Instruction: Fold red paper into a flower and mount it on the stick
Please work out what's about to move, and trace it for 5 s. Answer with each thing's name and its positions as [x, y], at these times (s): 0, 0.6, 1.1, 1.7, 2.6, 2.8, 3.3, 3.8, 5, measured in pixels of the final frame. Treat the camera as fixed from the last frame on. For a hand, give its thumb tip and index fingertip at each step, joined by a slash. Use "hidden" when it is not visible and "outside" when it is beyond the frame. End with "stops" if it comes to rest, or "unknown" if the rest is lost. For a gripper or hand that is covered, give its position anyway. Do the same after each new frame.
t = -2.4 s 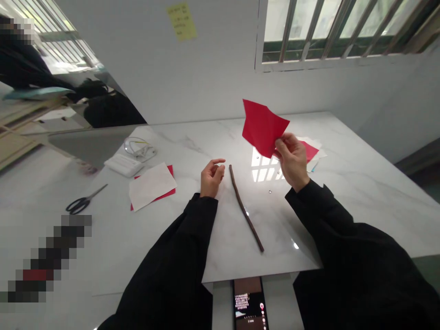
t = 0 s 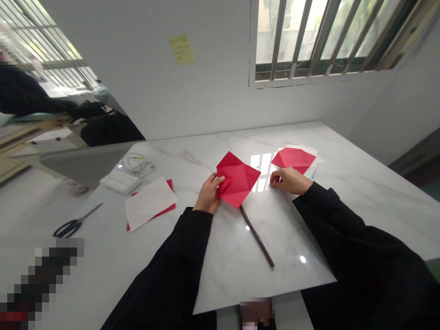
red paper sheet: [237, 179] [239, 182] [242, 189] [244, 191] [245, 192] [247, 191] [249, 184] [253, 181] [245, 179]
left hand: [227, 178]/[223, 174] [232, 180]/[227, 176] [238, 184]/[235, 181] [244, 188]/[242, 179] [239, 181]/[236, 185] [244, 187]/[243, 181] [234, 181]/[233, 168] [248, 199]/[248, 188] [244, 185]/[244, 181]
right hand: [273, 184]/[272, 184] [253, 185]/[247, 187] [249, 189]/[244, 184] [247, 189]/[245, 190] [248, 189]/[245, 190] [248, 188]/[246, 189] [251, 181]/[248, 182] [254, 176]/[252, 179] [248, 187]/[245, 185]

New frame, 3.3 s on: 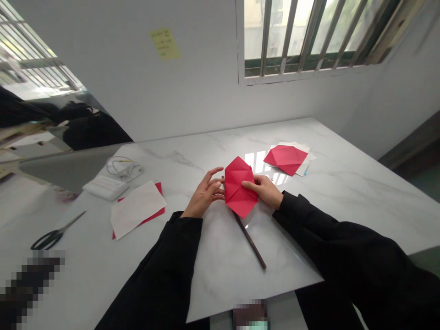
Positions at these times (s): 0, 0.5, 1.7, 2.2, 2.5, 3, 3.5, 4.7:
red paper sheet: [240, 186] [244, 182] [236, 181] [237, 182] [235, 192] [237, 195] [237, 197] [237, 190]
left hand: [224, 184]/[223, 170] [238, 202]/[238, 190] [234, 187]/[235, 183] [236, 188]/[238, 187] [228, 184]/[225, 175] [232, 189]/[230, 189] [235, 191]/[228, 175] [237, 190]/[230, 177]
right hand: [241, 182]/[239, 183] [244, 177]/[243, 180] [239, 189]/[236, 187] [238, 190]/[236, 188] [238, 199]/[236, 198] [238, 198]/[235, 195] [237, 192]/[233, 192] [237, 189]/[238, 190]

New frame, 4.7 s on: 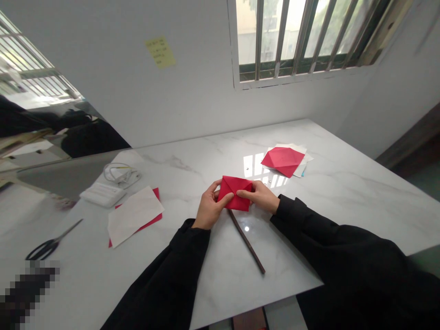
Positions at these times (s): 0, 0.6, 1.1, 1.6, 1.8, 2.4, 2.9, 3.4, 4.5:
red paper sheet: [235, 193] [234, 194] [219, 187] [219, 188] [221, 188] [224, 191] [225, 192] [227, 193] [231, 192]
small metal pin: hidden hidden [263, 181] [263, 181] [259, 181] [227, 181] [235, 185] [239, 180] [231, 193]
left hand: [235, 193]/[227, 180] [234, 192]/[231, 186] [219, 185]/[216, 181] [219, 184]/[217, 180] [222, 186]/[219, 182] [224, 189]/[223, 184] [227, 190]/[222, 184] [229, 190]/[221, 183] [232, 191]/[231, 188]
right hand: [235, 192]/[236, 193] [234, 194]/[238, 196] [268, 168]/[269, 170] [263, 183]/[262, 183] [261, 180]/[262, 182] [232, 183]/[235, 186] [237, 185]/[243, 190] [241, 182]/[245, 185] [233, 196]/[233, 197]

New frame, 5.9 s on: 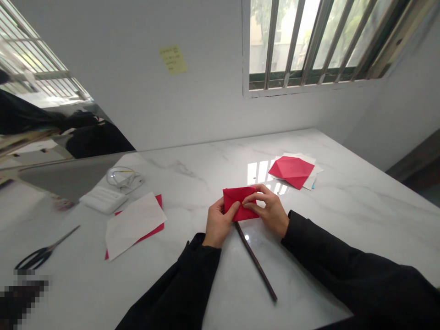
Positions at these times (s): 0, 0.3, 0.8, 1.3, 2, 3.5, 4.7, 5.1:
left hand: [241, 201]/[240, 197] [243, 201]/[241, 198] [243, 201]/[242, 198] [242, 200]/[243, 198] [245, 203]/[244, 196] [246, 203]/[243, 198] [238, 198]/[238, 194] [228, 191]/[232, 191]
right hand: [245, 203]/[244, 203] [245, 202]/[244, 203] [245, 202]/[243, 204] [245, 201]/[245, 204] [245, 201]/[246, 203] [245, 203]/[248, 193] [246, 201]/[243, 193] [247, 200]/[244, 195]

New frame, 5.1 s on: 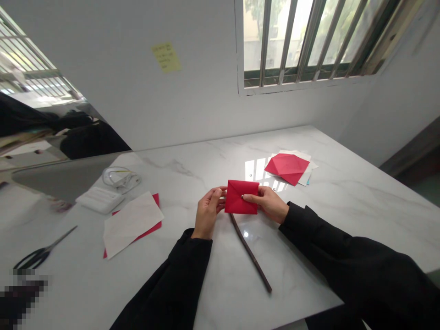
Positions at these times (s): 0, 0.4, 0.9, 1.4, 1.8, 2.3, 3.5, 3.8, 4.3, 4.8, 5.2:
red paper sheet: [242, 197] [243, 195] [249, 187] [250, 189] [251, 190] [251, 192] [252, 193] [251, 193] [253, 194] [253, 196] [259, 209]
brown wooden stick: [245, 245] [245, 245] [245, 245] [215, 261] [223, 268] [236, 276] [240, 291] [237, 287] [241, 292] [243, 296] [239, 286]
left hand: [223, 189]/[227, 189] [242, 203]/[237, 193] [223, 191]/[219, 185] [231, 193]/[231, 185] [241, 191]/[238, 182] [242, 193]/[242, 183] [244, 196]/[246, 188] [245, 195]/[247, 187] [245, 197]/[246, 188] [246, 199]/[247, 189] [250, 204]/[253, 193]
right hand: [242, 197]/[240, 192] [244, 198]/[240, 191] [249, 189]/[247, 186] [253, 189]/[249, 187] [253, 192]/[249, 188] [253, 194]/[248, 189] [254, 195]/[248, 191] [254, 195]/[249, 191] [254, 196]/[249, 192] [256, 197]/[248, 191] [262, 207]/[257, 203]

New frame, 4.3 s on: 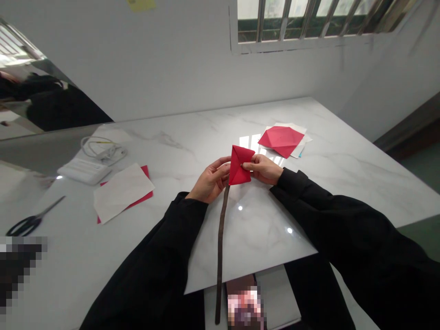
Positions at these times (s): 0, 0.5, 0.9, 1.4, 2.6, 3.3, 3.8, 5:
red paper sheet: [241, 165] [240, 166] [245, 177] [246, 178] [238, 167] [236, 169] [221, 160] [222, 139]
brown wooden stick: [220, 242] [222, 245] [218, 238] [215, 236] [232, 233] [230, 237] [231, 224] [241, 195]
small metal pin: hidden hidden hidden hidden hidden hidden [223, 158] [222, 138]
left hand: [231, 166]/[234, 158] [233, 168]/[235, 160] [236, 172]/[240, 163] [237, 176]/[240, 168] [234, 170]/[234, 164] [233, 171]/[233, 167] [221, 163]/[220, 163] [235, 169]/[234, 162]
right hand: [242, 166]/[237, 163] [243, 166]/[237, 162] [248, 175]/[244, 173] [246, 177]/[248, 171] [240, 168]/[234, 163] [237, 170]/[232, 165] [234, 162]/[231, 167] [233, 166]/[237, 173]

